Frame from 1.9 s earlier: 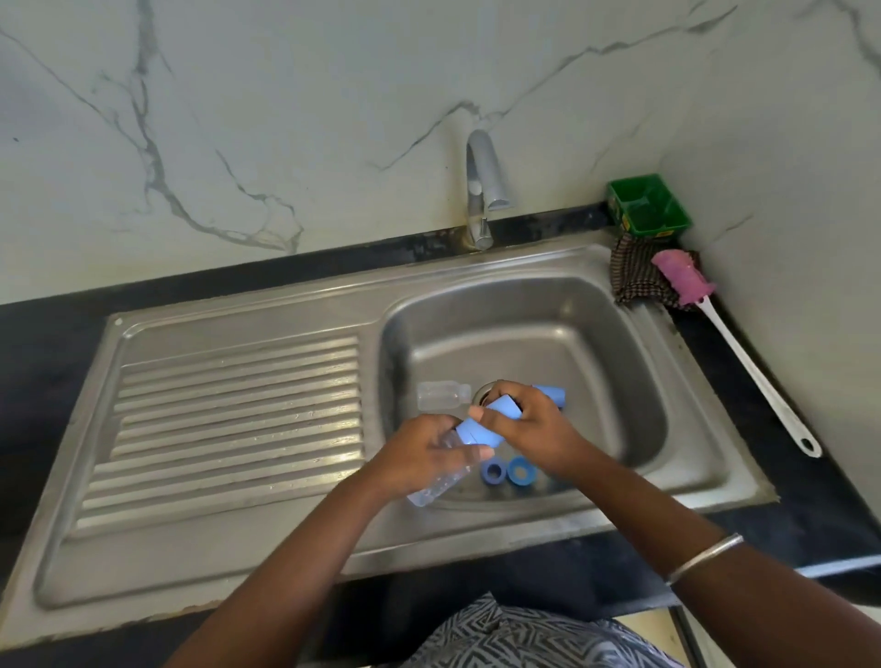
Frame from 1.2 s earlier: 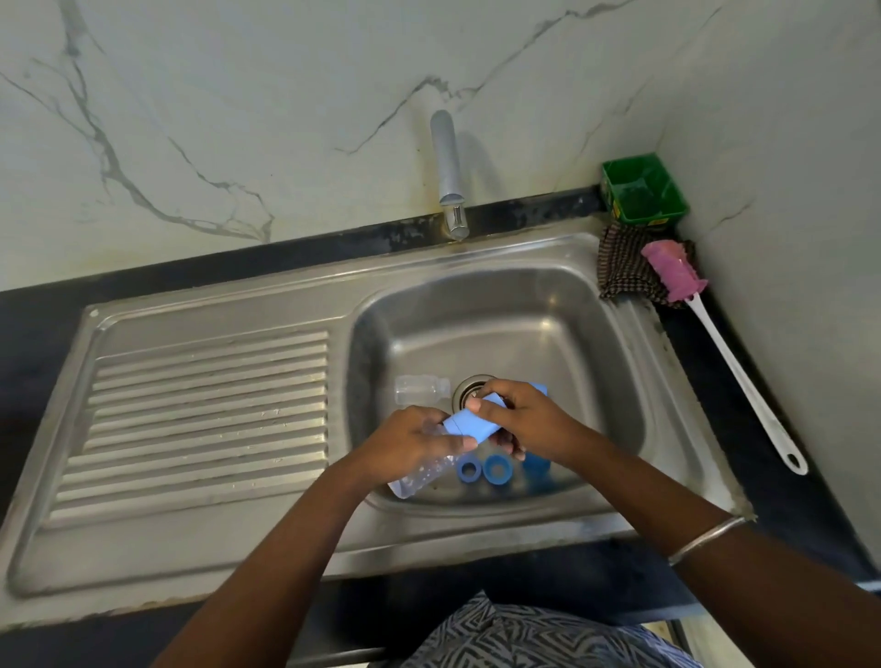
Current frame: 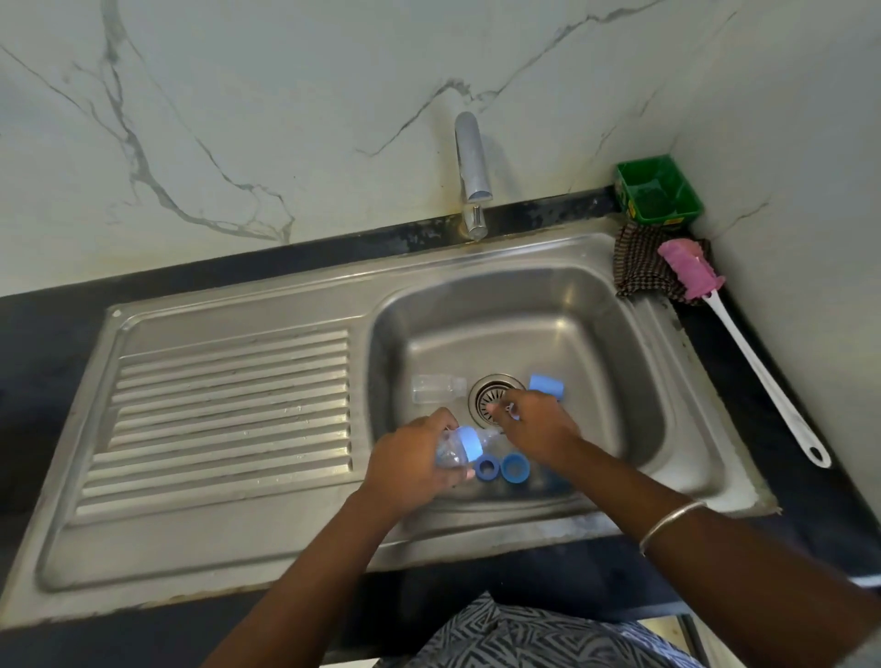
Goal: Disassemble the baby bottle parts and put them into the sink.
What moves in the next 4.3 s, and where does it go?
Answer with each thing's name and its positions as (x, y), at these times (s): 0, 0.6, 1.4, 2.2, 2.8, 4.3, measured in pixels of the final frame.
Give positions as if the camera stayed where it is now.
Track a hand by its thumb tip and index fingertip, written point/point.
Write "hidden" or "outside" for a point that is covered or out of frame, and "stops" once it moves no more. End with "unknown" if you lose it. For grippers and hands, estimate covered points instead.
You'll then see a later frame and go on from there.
clear baby bottle with colorful print: (443, 450) (442, 469) (445, 470) (437, 413) (448, 412) (448, 412)
blue bottle collar ring: (469, 443) (480, 438) (505, 431) (521, 438) (477, 440) (447, 462)
clear bottle nipple: (490, 435) (505, 430) (526, 423) (494, 428) (470, 431) (441, 455)
left hand: (477, 471)/(454, 433) (479, 458)/(464, 436) (483, 461)/(464, 445) (469, 432)/(472, 422) (471, 424)/(473, 432) (445, 463)/(457, 448)
right hand: (490, 406)/(502, 411) (457, 412)/(485, 439) (502, 452)/(493, 422) (504, 445)/(509, 429) (477, 436)/(465, 421) (437, 462)/(447, 456)

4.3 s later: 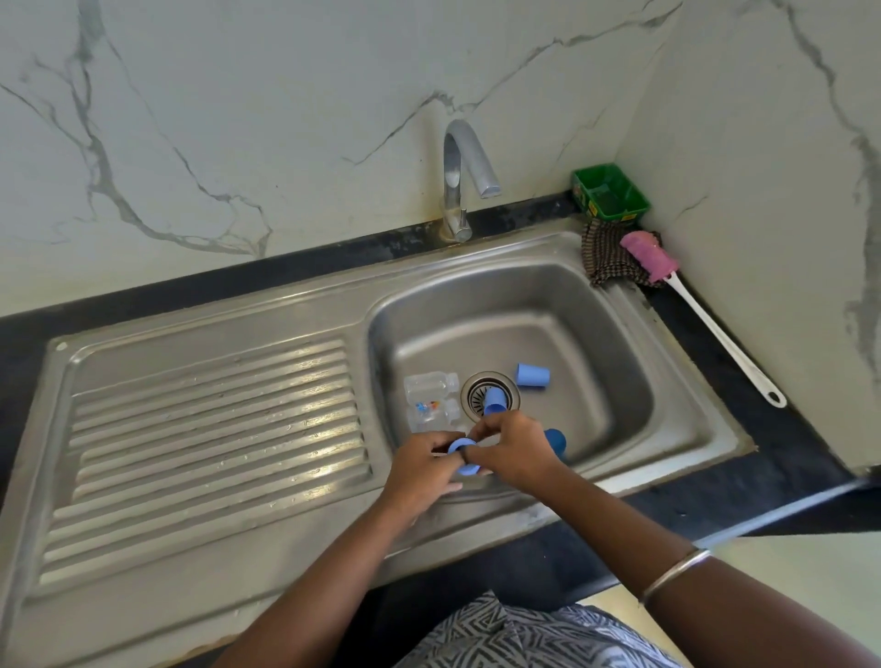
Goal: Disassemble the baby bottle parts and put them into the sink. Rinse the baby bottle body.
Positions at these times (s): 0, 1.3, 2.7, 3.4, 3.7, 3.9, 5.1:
plain clear baby bottle: (431, 384) (431, 384) (473, 323) (476, 306) (477, 304) (473, 303) (467, 327)
blue bottle collar ring: (464, 456) (521, 452) stops
left hand: (470, 453)/(478, 437) (441, 396)/(447, 394) (501, 316)/(481, 294) (507, 306)/(488, 279) (509, 302)/(488, 275) (507, 298)/(486, 269) (466, 344)/(473, 323)
right hand: (462, 453)/(469, 447) (446, 370)/(446, 355) (492, 228)/(485, 224) (469, 222)/(480, 222) (458, 219)/(470, 214) (471, 218)/(468, 224) (466, 334)/(464, 306)

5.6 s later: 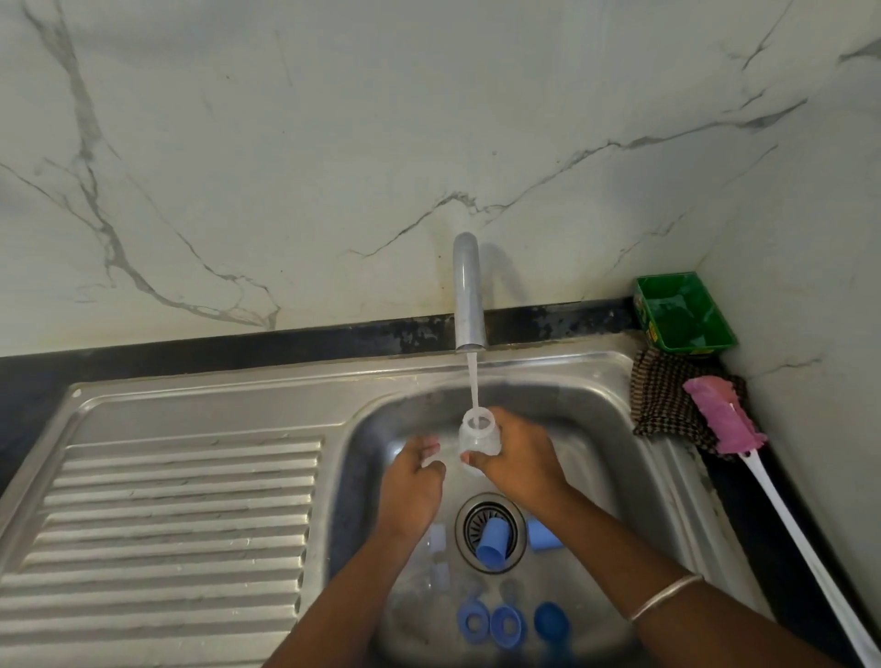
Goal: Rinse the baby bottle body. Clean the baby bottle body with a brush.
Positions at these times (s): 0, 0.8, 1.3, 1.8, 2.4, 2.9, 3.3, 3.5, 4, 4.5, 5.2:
plain clear baby bottle: (479, 438) (481, 436) (484, 434) (483, 479) (518, 496) (533, 529) (567, 524) (565, 527) (526, 522) (436, 519) (419, 541)
pink sponge brush with white handle: (765, 483) (765, 483) (765, 483) (765, 483) (765, 483) (765, 483) (880, 474) (844, 460) (770, 542) outside outside
left hand: (433, 467)/(438, 439) (498, 459)/(487, 413) (480, 443)/(488, 400) (479, 440)/(476, 474) (492, 512)/(488, 508) (538, 483)/(545, 510) (568, 481)/(567, 489) (557, 482)/(572, 502) (533, 482)/(534, 496) (420, 479)/(461, 497) (409, 493)/(449, 519)
right hand: (460, 453)/(474, 415) (508, 392)/(502, 380) (463, 335)/(471, 316) (490, 443)/(481, 460) (521, 514)/(531, 470) (540, 511)/(537, 484) (731, 430)/(750, 406) (721, 435)/(745, 403) (642, 461)/(657, 402) (454, 562)/(431, 496) (452, 572)/(427, 511)

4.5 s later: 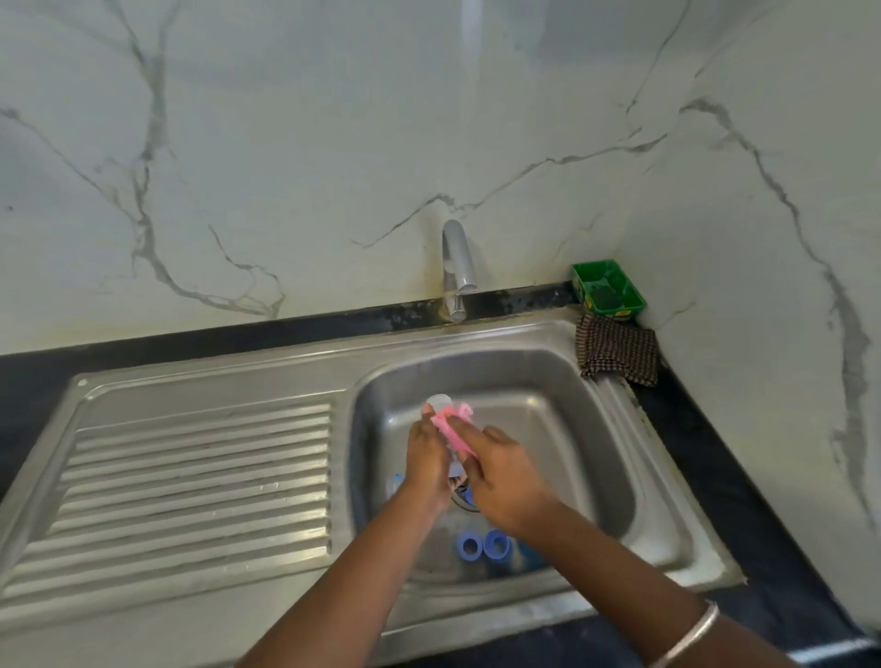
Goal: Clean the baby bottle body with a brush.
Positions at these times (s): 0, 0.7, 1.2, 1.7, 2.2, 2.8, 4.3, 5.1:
plain clear baby bottle: (445, 434) (436, 444) (450, 465) (430, 448) (434, 452) (443, 459) stops
pink sponge brush with white handle: (456, 431) (465, 433) (466, 427) (471, 477) (471, 443) (470, 432) (471, 434) (467, 453)
left hand: (429, 405)/(463, 414) (426, 408)/(457, 426) (435, 430)/(468, 441) (424, 418)/(447, 436) (438, 423)/(461, 437) (442, 426)/(470, 437) (434, 426)/(465, 439) (421, 437)/(452, 449)
right hand: (465, 453)/(444, 407) (467, 452)/(445, 411) (467, 444)/(452, 400) (468, 498)/(443, 459) (466, 465)/(449, 424) (472, 456)/(455, 409) (466, 456)/(449, 418) (458, 481)/(450, 432)

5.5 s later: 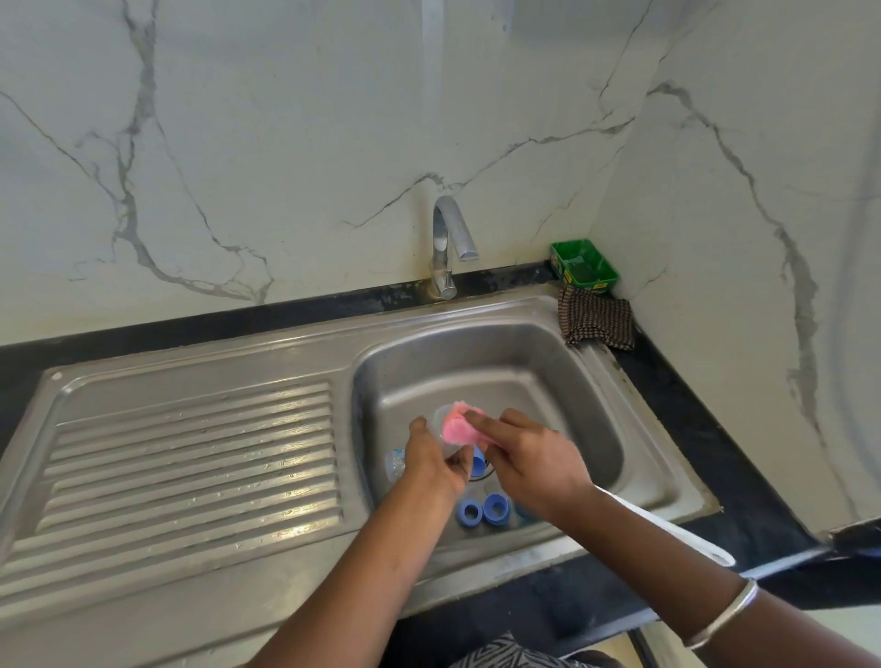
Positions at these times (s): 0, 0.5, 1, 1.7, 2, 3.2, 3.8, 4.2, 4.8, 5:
plain clear baby bottle: (445, 427) (436, 438) (484, 453) (529, 437) (516, 428) (517, 412) (511, 459) (498, 432) (490, 438) (489, 440)
pink sponge brush with white handle: (475, 432) (502, 440) (508, 410) (549, 397) (545, 388) (536, 393) (552, 388) (561, 384) (554, 406) (547, 405)
left hand: (432, 410)/(455, 420) (438, 412)/(443, 422) (515, 440)/(502, 419) (568, 416)/(549, 414) (538, 401)/(535, 405) (548, 417)/(543, 409) (541, 475)/(517, 426) (534, 461)/(495, 430) (518, 468)/(490, 424) (510, 465)/(496, 420)
right hand: (483, 442)/(461, 400) (504, 449)/(485, 415) (500, 418)/(475, 381) (545, 404)/(519, 369) (546, 398)/(524, 361) (524, 398)/(511, 386) (541, 403)/(525, 396) (542, 394)/(528, 366) (540, 417)/(516, 404) (537, 417)/(513, 409)

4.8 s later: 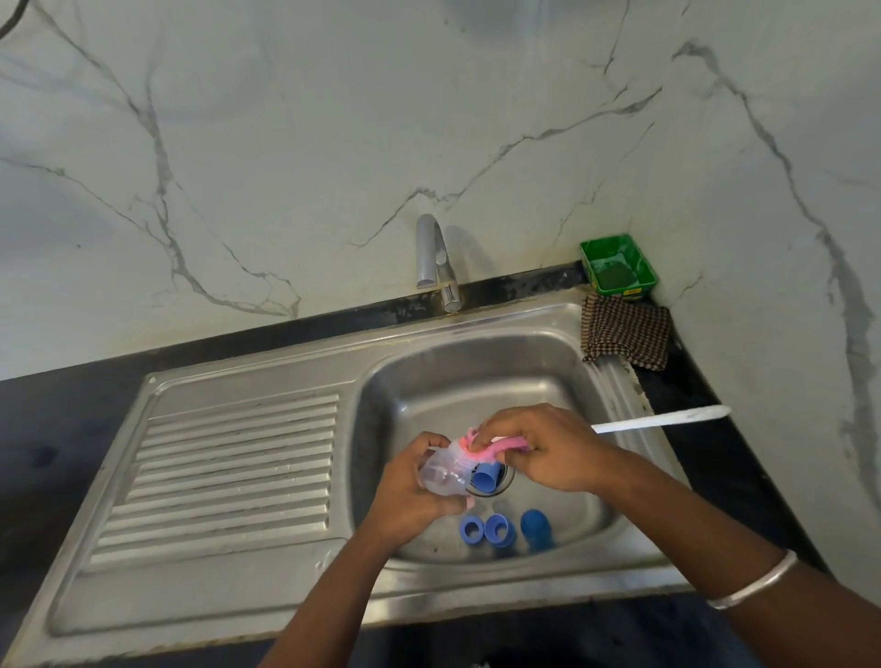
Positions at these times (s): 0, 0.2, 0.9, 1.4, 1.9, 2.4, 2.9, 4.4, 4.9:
plain clear baby bottle: (447, 470) (444, 472) (404, 475) (390, 483) (393, 477) (356, 489) (367, 468) (361, 478) (359, 507)
pink sponge brush with white handle: (512, 443) (505, 441) (459, 457) (428, 475) (424, 469) (401, 469) (400, 470) (406, 489) (423, 489)
left hand: (473, 505)/(452, 454) (466, 499)/(453, 452) (418, 505)/(416, 455) (398, 513)/(405, 466) (393, 498)/(410, 457) (357, 530)/(386, 470) (367, 475)/(375, 456) (353, 475)/(376, 461) (338, 553)/(375, 493)
right hand: (498, 453)/(465, 440) (494, 454)/(464, 445) (452, 473)/(422, 459) (423, 486)/(417, 458) (430, 469)/(443, 487) (420, 457)/(382, 452) (413, 480)/(414, 502) (423, 502)/(423, 527) (449, 482)/(422, 477)

